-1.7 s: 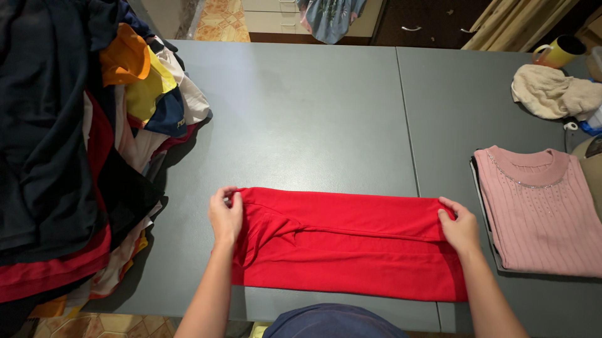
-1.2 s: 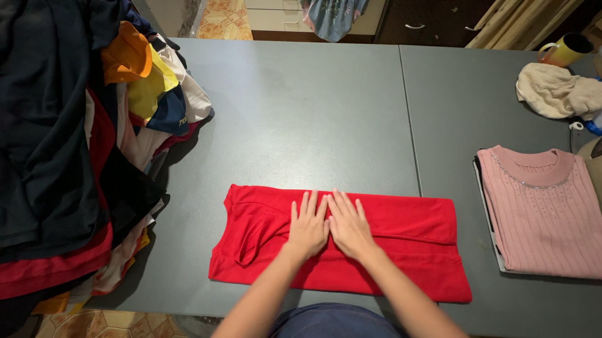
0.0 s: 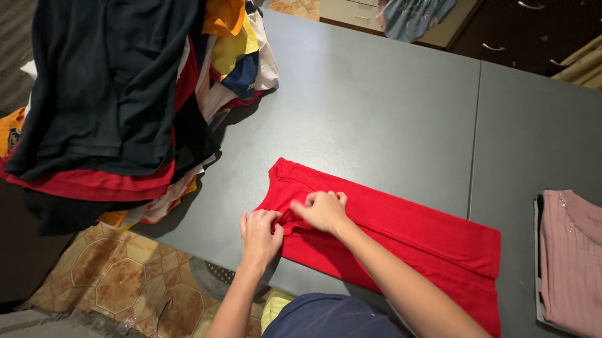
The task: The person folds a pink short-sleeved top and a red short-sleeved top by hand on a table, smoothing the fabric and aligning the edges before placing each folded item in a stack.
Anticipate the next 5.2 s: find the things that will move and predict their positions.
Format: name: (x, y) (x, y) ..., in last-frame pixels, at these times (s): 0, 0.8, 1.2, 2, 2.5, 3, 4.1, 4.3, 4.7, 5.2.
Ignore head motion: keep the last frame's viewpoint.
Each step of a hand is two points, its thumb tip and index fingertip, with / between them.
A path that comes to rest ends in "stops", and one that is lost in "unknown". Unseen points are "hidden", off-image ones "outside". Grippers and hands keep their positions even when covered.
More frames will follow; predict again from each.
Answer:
red short-sleeved top: (374, 244) (381, 246) (371, 242) (371, 237) (387, 244) (373, 242) (376, 237) (376, 236) (372, 232) (375, 238)
left hand: (276, 224)/(278, 212) (274, 234)/(281, 222) (322, 195)/(312, 175) (408, 259)/(383, 226) (400, 210)/(428, 229) (336, 218)/(343, 202) (385, 226)/(371, 194) (412, 234)/(410, 203) (409, 214)/(415, 192) (407, 220)/(413, 208)
right hand: (297, 201)/(308, 210) (328, 251)/(328, 244) (481, 239)/(506, 237) (504, 259)/(486, 255) (467, 218)/(465, 208) (374, 223)/(377, 208) (449, 246)/(484, 236) (486, 255)/(527, 259) outside (468, 274)/(494, 265)

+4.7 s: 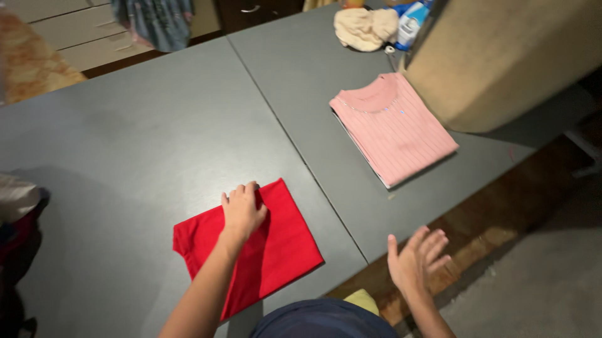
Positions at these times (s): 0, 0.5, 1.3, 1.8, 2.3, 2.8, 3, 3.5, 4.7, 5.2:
red short-sleeved top: (248, 246) (251, 251) (257, 252) (246, 241) (246, 202) (263, 242) (265, 242) (270, 241) (395, 137) (400, 143)
left hand: (263, 206)/(254, 185) (262, 214)/(260, 201) (271, 217)/(271, 207) (236, 197)/(239, 189) (222, 258)/(208, 234) (272, 260)/(258, 235) (272, 268)/(250, 241) (236, 261)/(223, 254) (389, 172)/(374, 149) (392, 185)/(377, 161)
right hand: (391, 236)/(427, 227) (330, 214)/(340, 192) (328, 233)/(333, 212) (294, 237)/(293, 223) (318, 231)/(308, 226) (275, 245)/(270, 218) (281, 255)/(279, 226) (299, 229)/(309, 215) (425, 140)/(423, 125) (435, 140)/(437, 128)

